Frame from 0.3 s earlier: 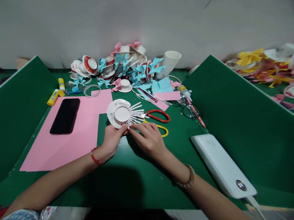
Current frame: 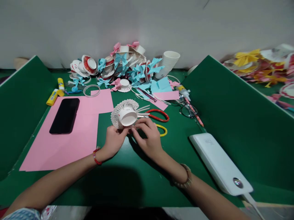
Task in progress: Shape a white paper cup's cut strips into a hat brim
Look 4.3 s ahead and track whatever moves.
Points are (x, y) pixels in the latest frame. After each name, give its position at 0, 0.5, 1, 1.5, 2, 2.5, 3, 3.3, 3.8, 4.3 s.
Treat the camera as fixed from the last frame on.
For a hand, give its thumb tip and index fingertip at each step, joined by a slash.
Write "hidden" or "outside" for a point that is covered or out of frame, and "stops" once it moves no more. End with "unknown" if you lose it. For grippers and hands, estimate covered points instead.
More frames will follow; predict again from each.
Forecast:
left hand: (129, 127)/(127, 133) (134, 131)/(132, 129) (131, 128)/(128, 129) (135, 131)/(131, 132) (135, 131)/(131, 132) (134, 132)/(129, 133) (130, 128)/(127, 130) stops
right hand: (133, 128)/(132, 129) (136, 126)/(138, 127) (134, 128)/(135, 129) (134, 128)/(137, 129) (134, 128)/(138, 130) (133, 129)/(137, 128) (137, 125)/(141, 125) (132, 130)/(141, 128) (134, 129)/(137, 129) (132, 131)/(132, 132)

